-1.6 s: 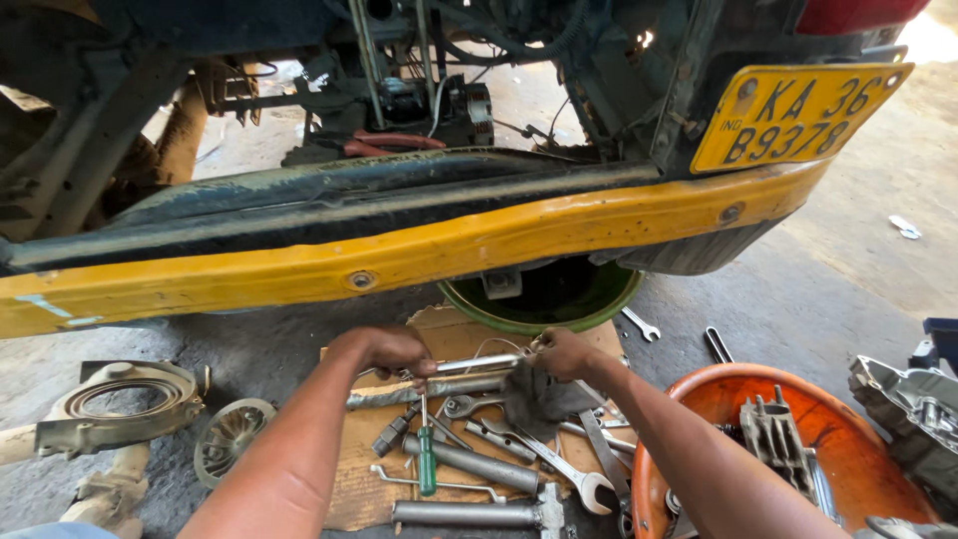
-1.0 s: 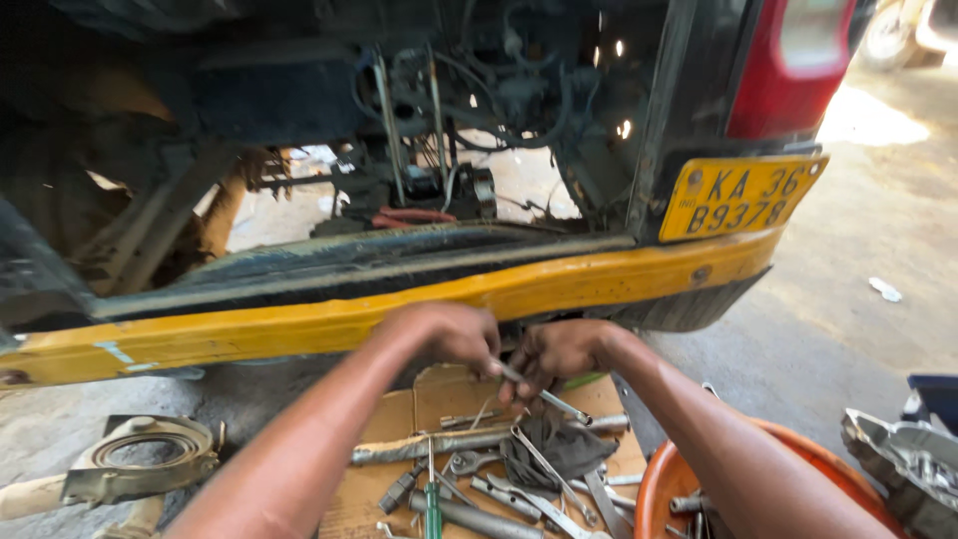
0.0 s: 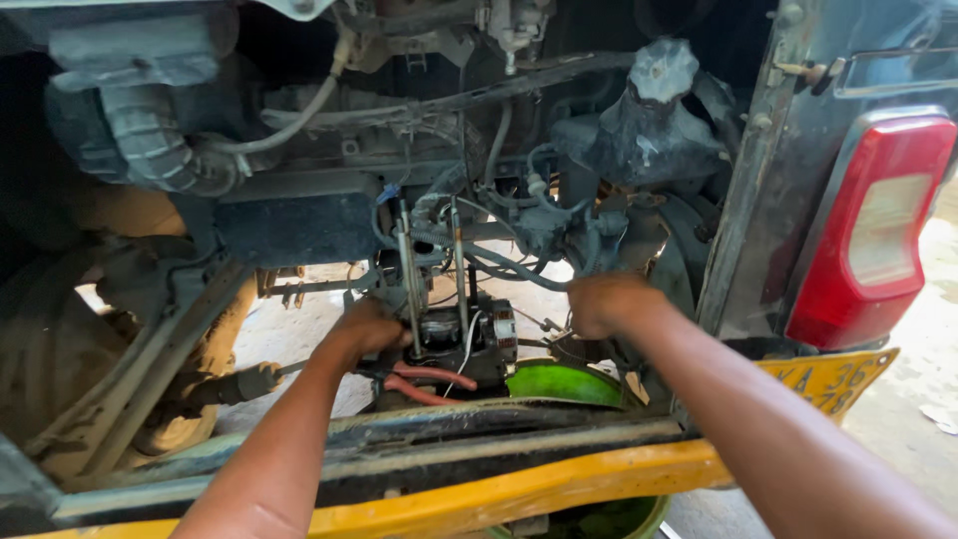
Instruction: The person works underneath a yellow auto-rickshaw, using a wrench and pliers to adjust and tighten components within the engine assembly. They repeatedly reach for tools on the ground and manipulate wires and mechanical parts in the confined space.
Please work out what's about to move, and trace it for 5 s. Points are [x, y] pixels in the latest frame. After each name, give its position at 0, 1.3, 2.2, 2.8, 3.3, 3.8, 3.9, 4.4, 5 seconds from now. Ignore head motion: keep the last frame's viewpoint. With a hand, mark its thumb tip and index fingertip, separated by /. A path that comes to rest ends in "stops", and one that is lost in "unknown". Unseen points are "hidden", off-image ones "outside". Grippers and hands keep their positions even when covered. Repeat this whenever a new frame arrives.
tubular socket wrench: [551, 332] [528, 329] [530, 332] [532, 336] [532, 335] [533, 333] [533, 331] [532, 330] hidden
thin steel turning bar: [567, 322] hidden [531, 295] [525, 276] [521, 288] [540, 287] [537, 284] [530, 267] [520, 288]
left hand: [403, 338]/[392, 327] [385, 336]/[378, 366] stops
right hand: [587, 318]/[588, 307] [540, 320]/[547, 315] [527, 273]/[528, 276] [519, 281]/[516, 290] [514, 293]/[515, 300] [537, 268]/[530, 281] [533, 261]/[526, 273] [522, 255]/[520, 267] [508, 296]/[513, 303]

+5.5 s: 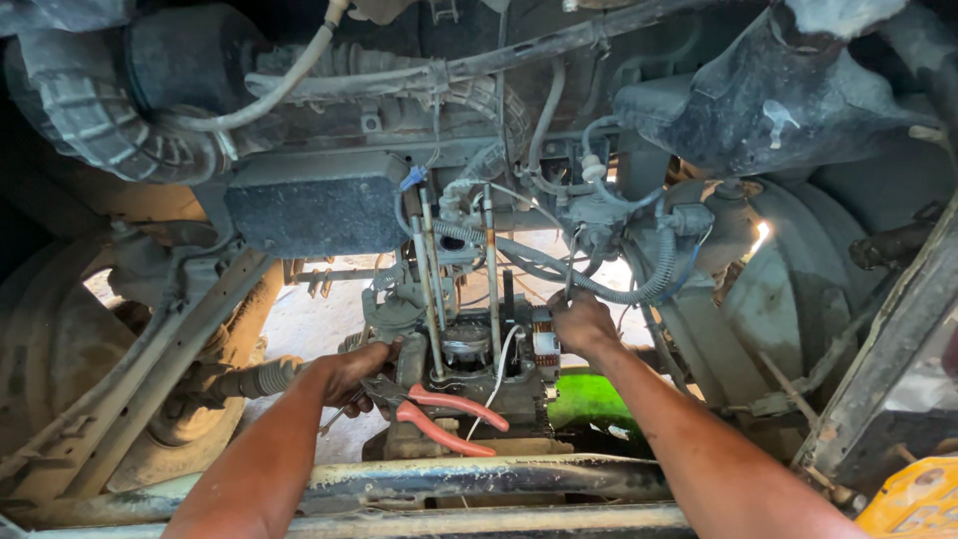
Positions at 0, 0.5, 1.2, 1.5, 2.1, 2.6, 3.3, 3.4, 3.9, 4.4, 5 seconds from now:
thin steel turning bar: [569, 284] [571, 292] [595, 296] [589, 294] [585, 291] [599, 287] [584, 290] [580, 292] [581, 291] [586, 289] [572, 294]
right hand: [554, 299]/[565, 299] [554, 307]/[560, 310] [570, 317]/[562, 330] [565, 315]/[559, 325] [572, 333]/[564, 317] [575, 312]/[571, 307] [565, 303]/[561, 316] [563, 306]/[559, 317] [563, 313]/[561, 321] [565, 308]/[565, 312] [551, 314]/[563, 313]

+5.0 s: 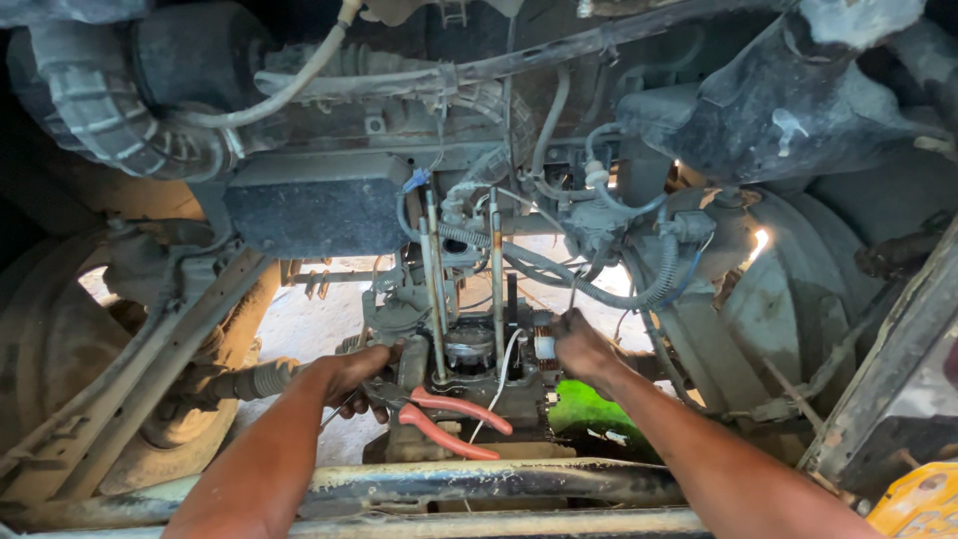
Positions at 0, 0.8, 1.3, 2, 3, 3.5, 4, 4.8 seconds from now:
tubular socket wrench: hidden [574, 353] hidden hidden [573, 377] hidden hidden [575, 348]
thin steel turning bar: [572, 299] [583, 285] [565, 292] [566, 293] [596, 345] [594, 308] [577, 303] [558, 273]
left hand: [402, 345]/[396, 401] [400, 348]/[394, 397] [393, 347]/[384, 393] [395, 349]/[389, 407] [396, 349]/[384, 408] [400, 345]/[390, 379] stops
right hand: [551, 319]/[562, 319] [564, 301]/[561, 307] [555, 322]/[551, 324] [553, 301]/[545, 307] [571, 343]/[570, 344] [583, 306]/[578, 323] [570, 302]/[570, 320] [550, 276]/[554, 288]

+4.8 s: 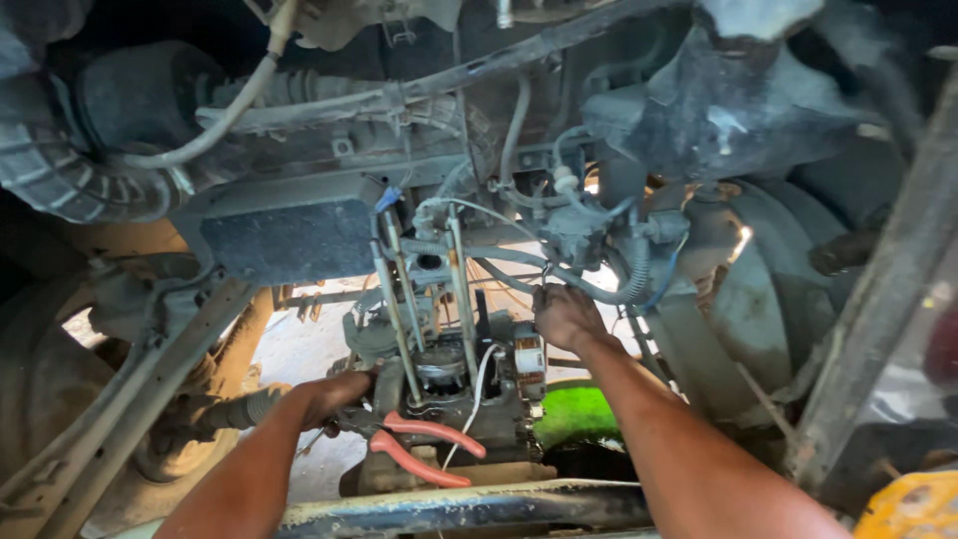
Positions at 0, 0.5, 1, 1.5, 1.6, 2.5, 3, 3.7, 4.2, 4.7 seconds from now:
thin steel turning bar: [543, 286] [550, 322] [565, 349] [564, 346] [566, 354] [581, 338] [581, 335] [575, 330] [561, 299] [552, 288]
left hand: [384, 364]/[376, 406] [385, 365]/[375, 409] [383, 364]/[378, 411] [385, 362]/[377, 418] [384, 360]/[376, 417] [380, 373]/[368, 419] [369, 345]/[349, 361] [392, 344]/[367, 362] stops
right hand: [535, 289]/[542, 301] [537, 324]/[546, 335] [546, 343]/[563, 352] [543, 348]/[564, 343] [543, 363]/[553, 355] [558, 341]/[584, 346] [567, 340]/[585, 335] [564, 335]/[581, 338] [550, 312]/[564, 313] [543, 294]/[556, 300]

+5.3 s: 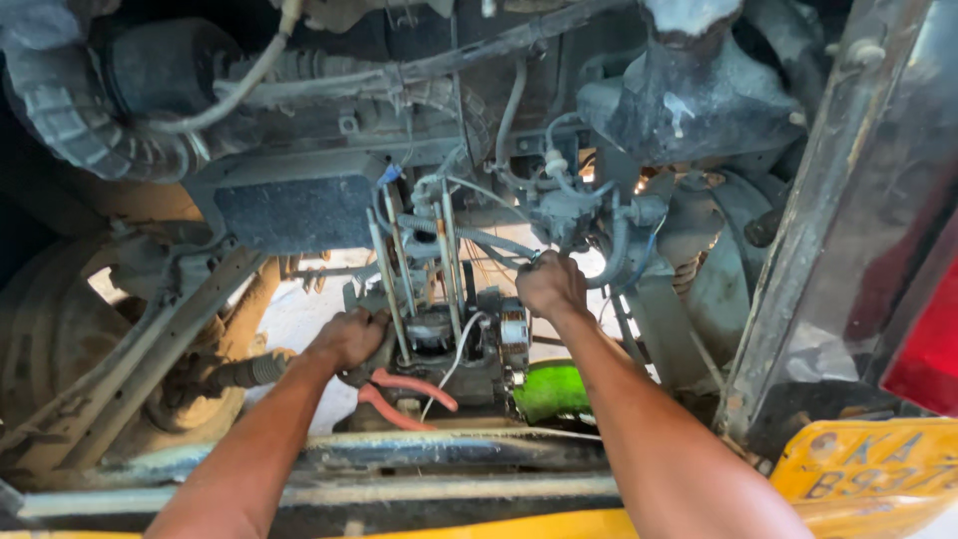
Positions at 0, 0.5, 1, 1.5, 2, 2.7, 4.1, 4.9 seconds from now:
thin steel turning bar: [531, 265] [537, 296] [570, 336] [548, 400] [549, 375] [550, 337] [572, 358] [560, 359]
left hand: [385, 311]/[368, 323] [389, 317]/[371, 326] [376, 305]/[361, 325] [387, 315]/[368, 331] [391, 321]/[370, 334] [376, 298]/[366, 314] [556, 285]/[540, 275] [555, 273]/[543, 264]
right hand: [529, 267]/[536, 267] [528, 292]/[542, 300] [560, 302]/[575, 322] [535, 393]/[537, 408] [528, 419]/[533, 435] [538, 356]/[546, 343] [554, 349]/[562, 344] [544, 337]/[540, 345]

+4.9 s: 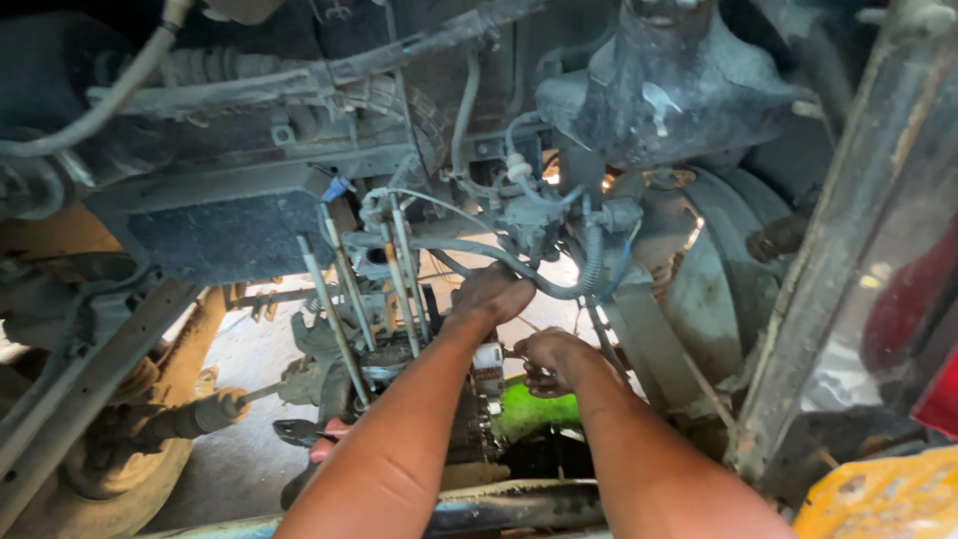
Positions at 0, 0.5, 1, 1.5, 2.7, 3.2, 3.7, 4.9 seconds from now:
right hand: [522, 348]/[518, 357] [518, 339]/[516, 343] [512, 332]/[507, 340] [504, 367]/[501, 370] [505, 329]/[503, 343] [508, 326]/[503, 335] stops

